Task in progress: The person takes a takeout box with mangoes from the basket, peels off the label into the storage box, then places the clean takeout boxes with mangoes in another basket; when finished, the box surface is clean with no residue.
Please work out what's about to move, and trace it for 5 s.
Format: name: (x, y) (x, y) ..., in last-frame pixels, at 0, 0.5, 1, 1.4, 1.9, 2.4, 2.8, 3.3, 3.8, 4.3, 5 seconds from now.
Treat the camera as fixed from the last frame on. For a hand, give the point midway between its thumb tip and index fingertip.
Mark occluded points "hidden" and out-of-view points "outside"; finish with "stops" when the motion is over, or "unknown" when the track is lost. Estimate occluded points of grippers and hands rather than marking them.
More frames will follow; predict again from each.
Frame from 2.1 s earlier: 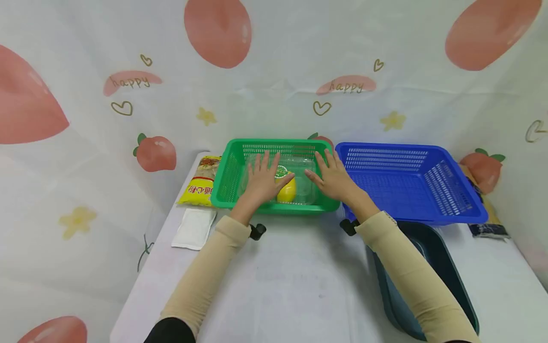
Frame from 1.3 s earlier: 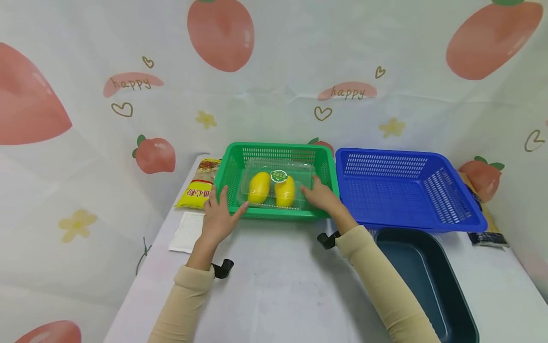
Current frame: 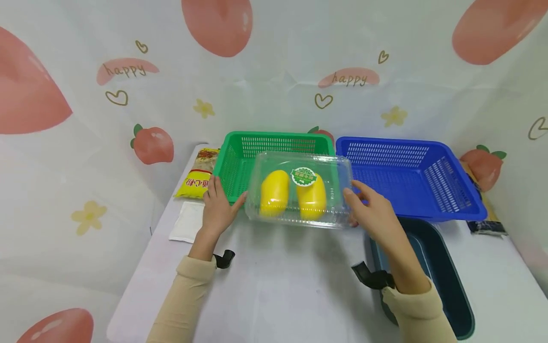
clear plastic takeout box with mangoes: (300, 190) (301, 258) (296, 263) (295, 260) stops
round green and white label: (303, 176) (305, 243) (300, 252) (295, 249) stops
left hand: (227, 186) (228, 185) (228, 185) (229, 185) (271, 256) stops
right hand: (346, 185) (350, 252) (338, 263) (336, 261) (333, 262) (300, 250) (287, 248) stops

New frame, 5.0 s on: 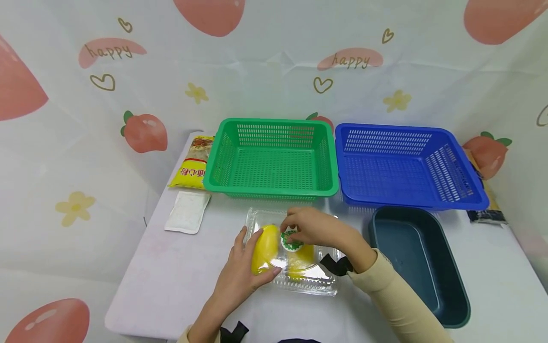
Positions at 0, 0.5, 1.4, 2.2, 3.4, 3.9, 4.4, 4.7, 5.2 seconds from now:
right hand: (281, 240) (281, 238) (281, 237) (305, 246) (302, 247) stops

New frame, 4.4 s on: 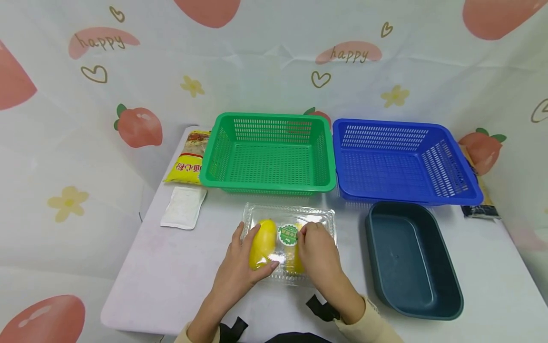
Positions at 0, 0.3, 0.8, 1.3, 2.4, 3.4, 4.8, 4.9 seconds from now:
round green and white label: (289, 234) (289, 235) (289, 234) (289, 235) (288, 234) (288, 233) (387, 240) (387, 240)
right hand: (299, 239) (298, 237) (297, 239) (297, 238) (296, 231) (297, 230) (397, 236) (396, 237)

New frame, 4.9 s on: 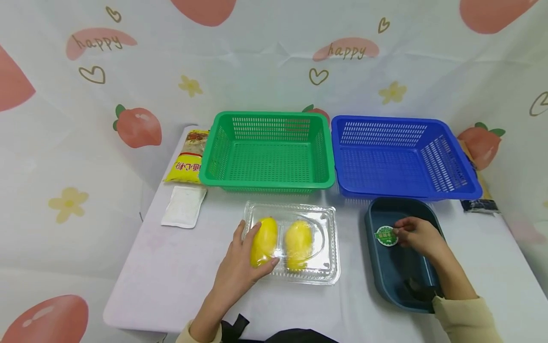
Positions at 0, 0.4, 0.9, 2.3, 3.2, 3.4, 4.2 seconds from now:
clear plastic takeout box with mangoes: (289, 242) (290, 242) (290, 242) (293, 239) (352, 174) (366, 149) hidden
left hand: (266, 243) (266, 242) (267, 242) (250, 228) (305, 154) (324, 134) unknown
right hand: (396, 232) (405, 224) unknown

